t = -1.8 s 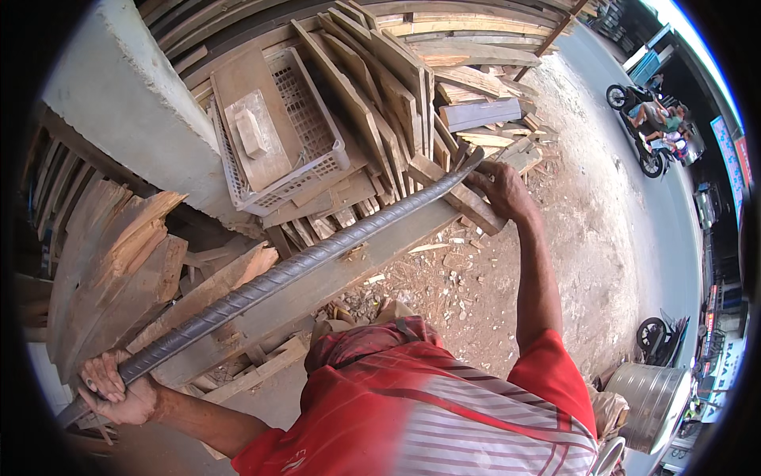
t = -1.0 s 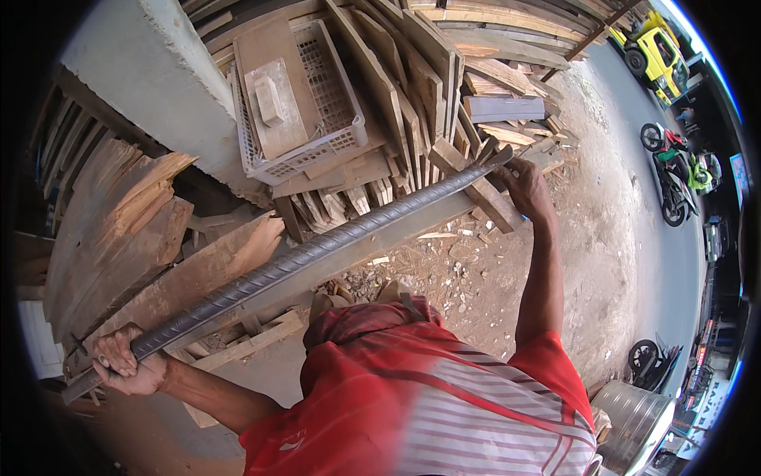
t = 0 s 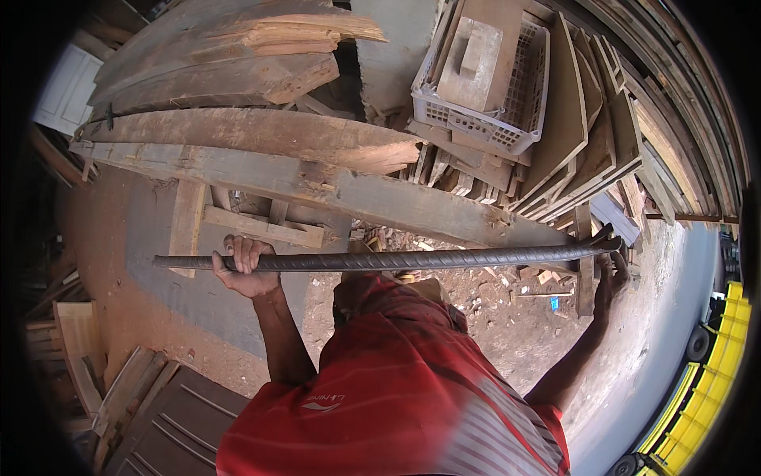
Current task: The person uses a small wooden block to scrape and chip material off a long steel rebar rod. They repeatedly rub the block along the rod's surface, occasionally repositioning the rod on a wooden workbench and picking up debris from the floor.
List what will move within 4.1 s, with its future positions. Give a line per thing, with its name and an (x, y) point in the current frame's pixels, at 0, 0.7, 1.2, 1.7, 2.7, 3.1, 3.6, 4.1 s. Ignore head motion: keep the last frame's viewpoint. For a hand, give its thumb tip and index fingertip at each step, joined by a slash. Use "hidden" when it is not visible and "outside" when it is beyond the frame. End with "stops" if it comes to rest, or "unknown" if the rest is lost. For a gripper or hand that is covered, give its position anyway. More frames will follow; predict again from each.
steel rebar crowbar: (386, 261) (412, 277) (409, 279) (396, 278) (397, 261) (403, 251) (422, 281) (416, 265)
small wooden block: (584, 262) (584, 262) (584, 262) (584, 262) (584, 262) (584, 262) (584, 262) (600, 266)
rusty nail: hidden hidden (600, 283) (429, 298) hidden hidden hidden hidden
left hand: (212, 249)/(229, 254) (266, 270)/(282, 277) (271, 277)/(288, 283) (283, 274)/(298, 282) (240, 250)/(256, 255) (232, 255)/(247, 263) (256, 286)/(270, 289) (167, 257)/(189, 258)
right hand: (604, 255)/(606, 248) (629, 251)/(632, 248) (618, 291)/(607, 284) (437, 301)/(443, 306) (455, 284)/(472, 249) (487, 277)/(513, 239) (561, 287)/(590, 253) (572, 299)/(597, 274)

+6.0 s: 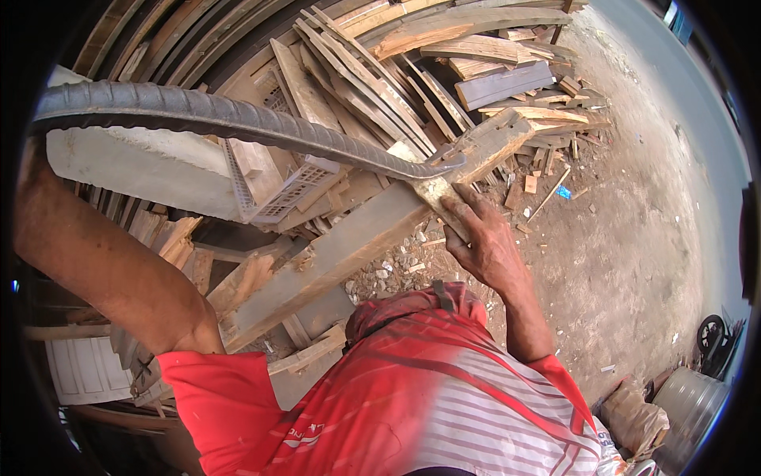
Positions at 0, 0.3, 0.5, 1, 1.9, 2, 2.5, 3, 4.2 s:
steel rebar crowbar: hidden hidden (302, 266) (305, 296) (349, 285) (364, 286) (394, 298) (399, 316) (408, 318)
small wooden block: (435, 190) (434, 192) (425, 189) (427, 191) (427, 188) (426, 189) (422, 192) (422, 192) (512, 182)
right hand: (452, 233)/(449, 200) (447, 228)/(449, 200) (444, 227)/(447, 200) (450, 224)/(457, 191) (448, 226)/(458, 184) (446, 225)/(456, 181) (461, 184)/(483, 160) (437, 162)/(446, 149) (522, 236)/(498, 239)

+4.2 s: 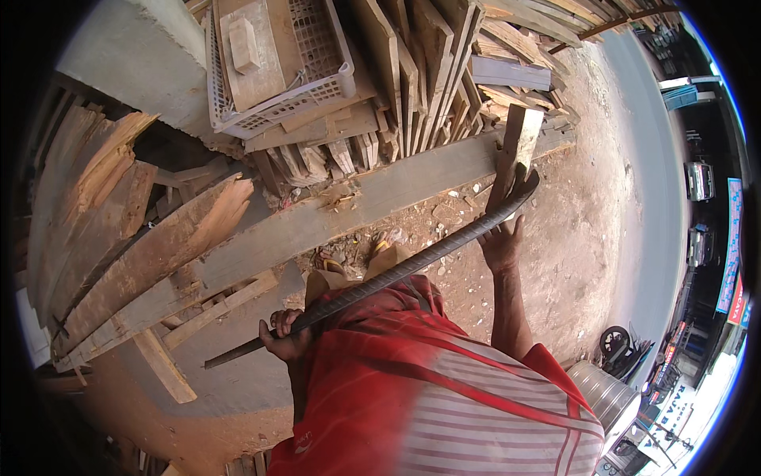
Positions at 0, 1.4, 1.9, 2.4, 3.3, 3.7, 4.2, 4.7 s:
steel rebar crowbar: (392, 275) (348, 203) (515, 110) (422, 127) (429, 19) (447, 13) (468, 8) (422, 98)
small wooden block: (514, 164) (541, 153) (541, 151) (537, 157) (517, 163) (528, 179) (480, 165) (489, 158)
right hand: (518, 215)/(486, 211) (558, 181)/(537, 175) (557, 176)/(535, 174) (551, 183)/(525, 182) (547, 178)/(529, 175) (563, 195)/(541, 194) (531, 184)/(511, 193) (537, 175)/(519, 182)

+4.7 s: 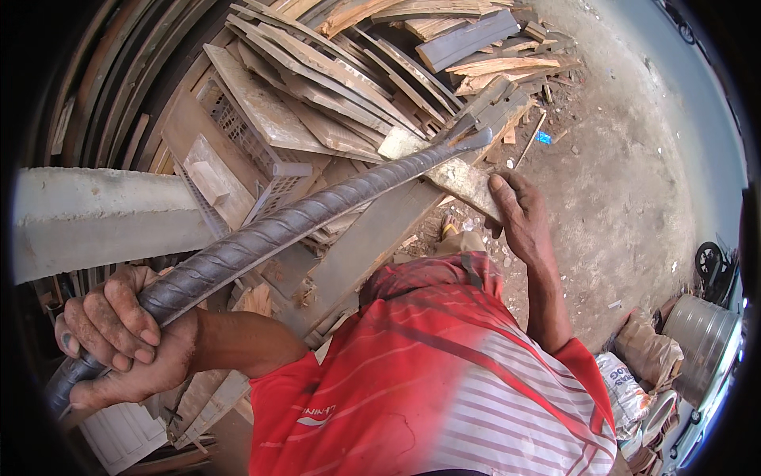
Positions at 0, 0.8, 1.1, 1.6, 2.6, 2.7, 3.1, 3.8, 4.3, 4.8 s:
steel rebar crowbar: (268, 236) (274, 256) (275, 261) (271, 320) (353, 291) (364, 293) (365, 320) (331, 358) (294, 336) (251, 308)
small wooden block: (449, 174) (452, 172) (457, 169) (460, 162) (452, 166) (453, 164) (448, 155) (445, 167) (441, 179) (436, 185)
right hand: (495, 178)/(487, 189) (502, 173)/(489, 182) (506, 172)/(494, 182) (503, 174)/(499, 177) (492, 174)/(489, 173) (487, 179)/(490, 169) (464, 191)/(472, 143) (454, 197)/(465, 155) (455, 205)/(466, 148) (452, 211)/(461, 160)

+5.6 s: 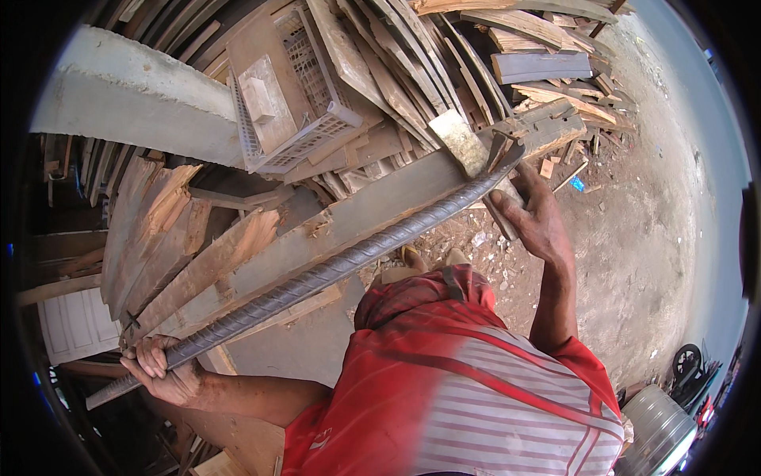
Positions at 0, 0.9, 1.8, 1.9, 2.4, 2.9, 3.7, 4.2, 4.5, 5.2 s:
steel rebar crowbar: (321, 275) (326, 262) (341, 271) (342, 281) (333, 295) (323, 310) (347, 245) (350, 242) (379, 244) (400, 253)
rusty nail: hidden hidden hidden hidden hidden hidden hidden hidden (486, 122) (508, 135)
left hand: (121, 354)/(139, 366) (116, 393)/(129, 387) (159, 440)/(163, 421) (153, 459)/(157, 439) unknown
right hand: (494, 195)/(510, 159) (493, 199)/(506, 160) (494, 188)/(506, 150) (495, 187)/(505, 152) (499, 182)/(496, 159) (500, 175)/(493, 155) (503, 177)/(507, 161) (501, 184)/(506, 139) (500, 178)/(502, 124) (528, 149)/(523, 144)

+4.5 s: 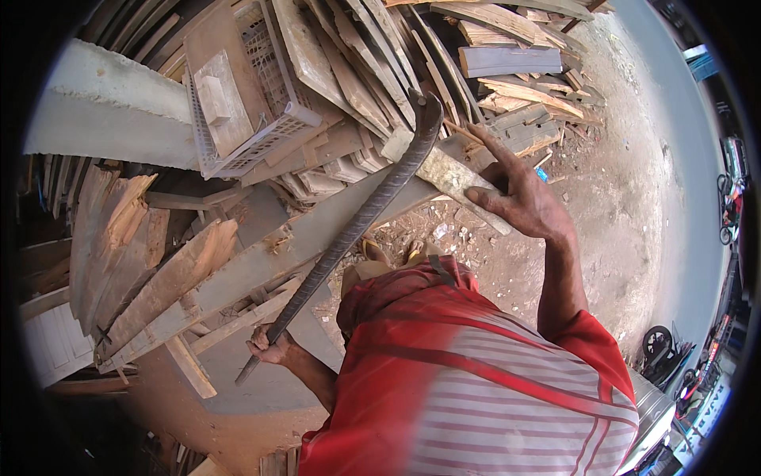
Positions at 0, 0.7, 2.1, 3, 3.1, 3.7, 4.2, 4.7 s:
steel rebar crowbar: (342, 244) (365, 253) (329, 446) (350, 431) (348, 431) (340, 428) (319, 461) (321, 453)
small wooden block: (447, 176) (462, 182) (470, 283) (356, 311) (351, 313) (316, 326) (258, 353) (218, 313)
rusty nail: (459, 130) (483, 143) hidden hidden hidden hidden hidden hidden
left hand: (242, 341)/(259, 349) (255, 356)/(272, 358) (317, 441)/(329, 436) (352, 428)/(362, 429) (352, 427)/(362, 429) (356, 429)/(364, 429) (312, 449)/(315, 450) (312, 440)/(315, 440)
right hand: (472, 190)/(476, 132) (502, 160)/(497, 153) (483, 275)/(488, 279) (357, 305)/(360, 302) (353, 308)/(355, 304) (317, 321)/(317, 318) (255, 351)/(262, 346) (220, 313)/(219, 309)

